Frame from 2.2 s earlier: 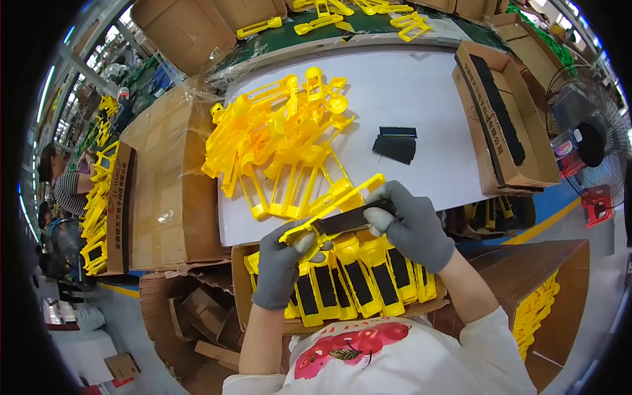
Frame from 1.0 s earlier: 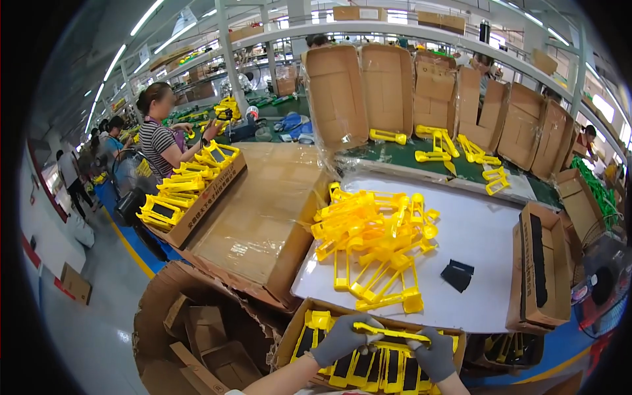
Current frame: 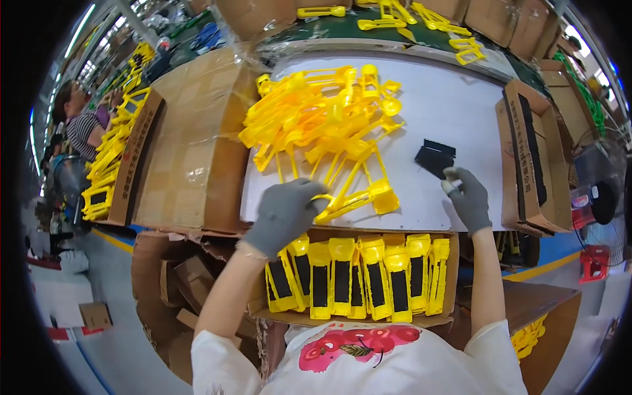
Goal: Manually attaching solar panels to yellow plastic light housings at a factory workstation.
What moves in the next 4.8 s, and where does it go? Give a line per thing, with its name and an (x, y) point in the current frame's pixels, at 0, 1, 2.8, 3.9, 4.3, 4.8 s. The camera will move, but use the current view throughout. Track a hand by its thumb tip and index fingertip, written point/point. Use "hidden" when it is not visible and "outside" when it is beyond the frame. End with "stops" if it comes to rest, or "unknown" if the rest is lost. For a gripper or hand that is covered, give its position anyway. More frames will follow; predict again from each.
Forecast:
yellow plastic light housing: (355, 201) (352, 193) (359, 229) (368, 233) (370, 236) (363, 235)
black solar panel: (433, 163) (437, 167) (350, 249) (359, 250) (356, 257) (355, 253)
left hand: (323, 206)/(322, 193) (323, 205)/(325, 189) (319, 256)/(326, 243) (328, 259)/(335, 244) stops
right hand: (446, 184)/(448, 173) (435, 162)/(441, 152) (365, 248)/(371, 245) (378, 248)/(379, 247) (373, 256)/(379, 254) (361, 256)/(380, 248)

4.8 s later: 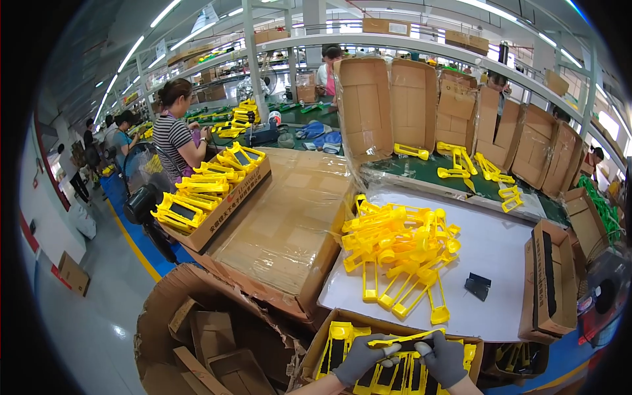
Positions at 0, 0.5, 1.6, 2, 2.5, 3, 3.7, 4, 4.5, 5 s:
yellow plastic light housing: (406, 341) (395, 367) hidden hidden hidden hidden hidden hidden hidden hidden
black solar panel: (410, 346) (396, 371) hidden hidden hidden hidden hidden hidden hidden hidden
yellow plastic light housing: (436, 299) (436, 299) (436, 299) (443, 290) (400, 292) (417, 320) (412, 343) (384, 373) (362, 353) (362, 353)
black solar panel: hidden hidden (474, 288) (469, 286) (486, 284) (432, 325) (416, 346) (388, 377) (369, 354) (369, 354)
left hand: (396, 346)/(399, 339) (386, 367)/(388, 359) (442, 313)/(458, 310) (439, 305)/(457, 285) (387, 298)/(389, 286) (398, 329)/(401, 322) (398, 347)/(401, 338) (381, 370)/(384, 363) (362, 329)/(368, 313) (404, 289)/(413, 285)
right hand: (417, 347)/(430, 343) (413, 370)/(418, 365) (483, 296)/(487, 289) (466, 294)/(473, 285) (484, 282)/(489, 280) (444, 323)/(446, 315) (438, 341)/(454, 321) (407, 379)/(415, 370) (476, 316)/(478, 310) (466, 299)/(469, 289)

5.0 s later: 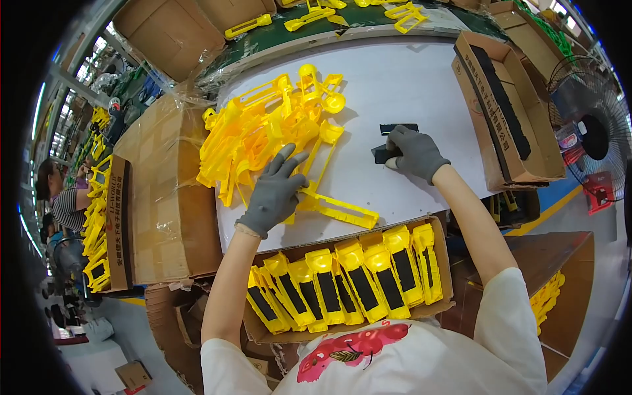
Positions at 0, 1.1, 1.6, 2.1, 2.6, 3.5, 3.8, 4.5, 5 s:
yellow plastic light housing: (338, 208) (344, 243) (345, 247) (346, 249) (337, 247) (337, 247) (345, 255) (347, 262) (347, 298)
black solar panel: (388, 153) (353, 249) (352, 251) (351, 255) (346, 256) (359, 263) (355, 262) (352, 265) (349, 303)
left hand: (295, 192)/(301, 184) (317, 263)/(322, 248) (318, 265)/(322, 250) (322, 272)/(329, 258) (314, 270)/(317, 251) (313, 271)/(319, 253) (320, 276)/(324, 259) (330, 281)/(332, 266) (332, 307)/(337, 294)
right hand: (393, 161)/(391, 146) (367, 244)/(366, 236) (370, 246)/(370, 241) (364, 251)/(374, 241) (365, 254)/(369, 247) (376, 260)/(376, 256) (371, 259)/(375, 252) (364, 261)/(372, 249) (373, 297)/(377, 269)

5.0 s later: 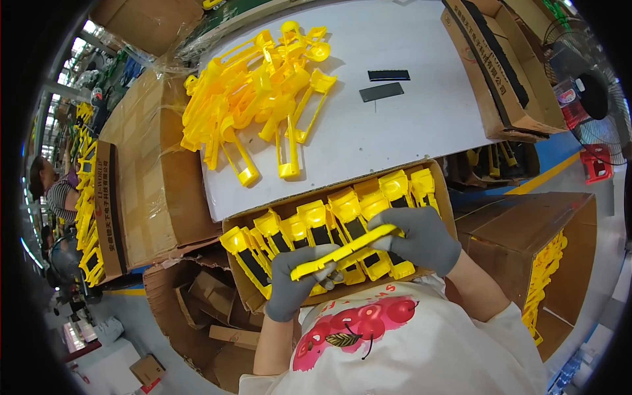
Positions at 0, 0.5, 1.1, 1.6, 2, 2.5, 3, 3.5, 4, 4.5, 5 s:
yellow plastic light housing: (345, 253) (295, 264) (302, 246) (304, 247) (304, 247) hidden hidden hidden hidden hidden hidden
black solar panel: (348, 258) (299, 264) (308, 251) (308, 251) (308, 251) hidden hidden hidden hidden hidden hidden
yellow plastic light housing: (312, 105) (312, 105) (312, 105) (312, 105) (312, 105) (321, 113) (335, 115) (346, 173) (345, 189) (346, 253) (317, 241)
black solar panel: (381, 92) (381, 92) (381, 92) (378, 103) (397, 112) (398, 139) (393, 147) (361, 180) (354, 194) (350, 259) (321, 244)
yellow plastic light housing: (286, 146) (286, 146) (286, 146) (300, 151) (319, 139) stops
left hand: (329, 263)/(333, 248) (279, 264)/(276, 250) (284, 221)/(275, 204) (297, 170)/(286, 162) (302, 111)/(291, 107) (337, 79)/(336, 66) (319, 96)/(324, 78) (314, 196)/(321, 180) (330, 207)/(331, 193) (330, 256)/(333, 243) (289, 192)/(275, 175)
right hand: (372, 248)/(374, 217) (371, 265)/(369, 237) (397, 121)/(398, 114) (375, 108)/(374, 95) (392, 104)/(399, 97) (404, 134)/(409, 134) (406, 144)/(405, 138) (382, 175)/(378, 170) (367, 199)/(380, 181) (375, 255)/(380, 242) (359, 172)/(372, 157)

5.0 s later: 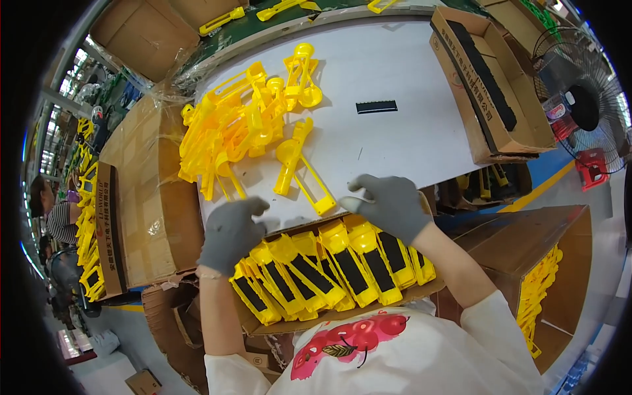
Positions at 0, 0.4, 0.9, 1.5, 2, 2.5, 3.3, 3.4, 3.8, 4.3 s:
yellow plastic light housing: (307, 179) (323, 176) (361, 196) (278, 182) stops
yellow plastic light housing: (292, 158) (284, 153) (282, 172) (314, 179) (298, 200) (288, 225) (294, 242) (296, 244) (302, 251) (340, 289)
black solar panel: (376, 107) (376, 107) (376, 107) (368, 106) (372, 118) (380, 126) (318, 235) (320, 237) (320, 246) (347, 290)
left hand: (278, 225)/(265, 208) (269, 184)/(259, 185) (274, 193)/(257, 182) (285, 209)/(290, 195) (281, 222)/(288, 209) (278, 238)/(285, 222) (296, 249)/(302, 235) (297, 251)/(303, 237) (305, 257)/(307, 242) (333, 289)/(334, 280)
right hand: (345, 205)/(358, 190) (341, 173)/(341, 169) (371, 212)/(361, 217) (380, 118)/(372, 105) (383, 122)/(371, 110) (393, 128)/(373, 117) (348, 221)/(342, 209) (348, 224)/(343, 212) (343, 240)/(353, 217) (368, 289)/(378, 279)

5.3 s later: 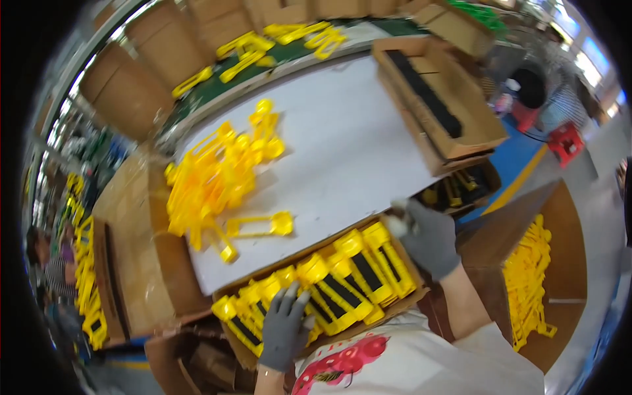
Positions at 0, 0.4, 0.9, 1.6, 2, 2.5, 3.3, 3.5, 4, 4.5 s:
stack of black solar panels: hidden (456, 125) (456, 125) (456, 125) (456, 125) (456, 125) (456, 126) (456, 125) (434, 100) (349, 151)
left hand: (312, 318)/(308, 293) (294, 296)/(290, 281) (430, 131)/(444, 114) (422, 108)/(424, 102) (421, 111)/(424, 103) (423, 112)/(425, 103) (426, 118)/(430, 121) (427, 116)/(432, 116) (357, 81)/(355, 72) (354, 162)/(338, 139)
right hand: (390, 226)/(396, 206) (465, 121)/(451, 91) (455, 141)/(444, 113) (456, 144)/(444, 113) (457, 142)/(442, 113) (459, 141)/(442, 111) (466, 148)/(449, 116) (467, 146)/(449, 114) (445, 134)/(427, 94) (360, 178)/(350, 146)

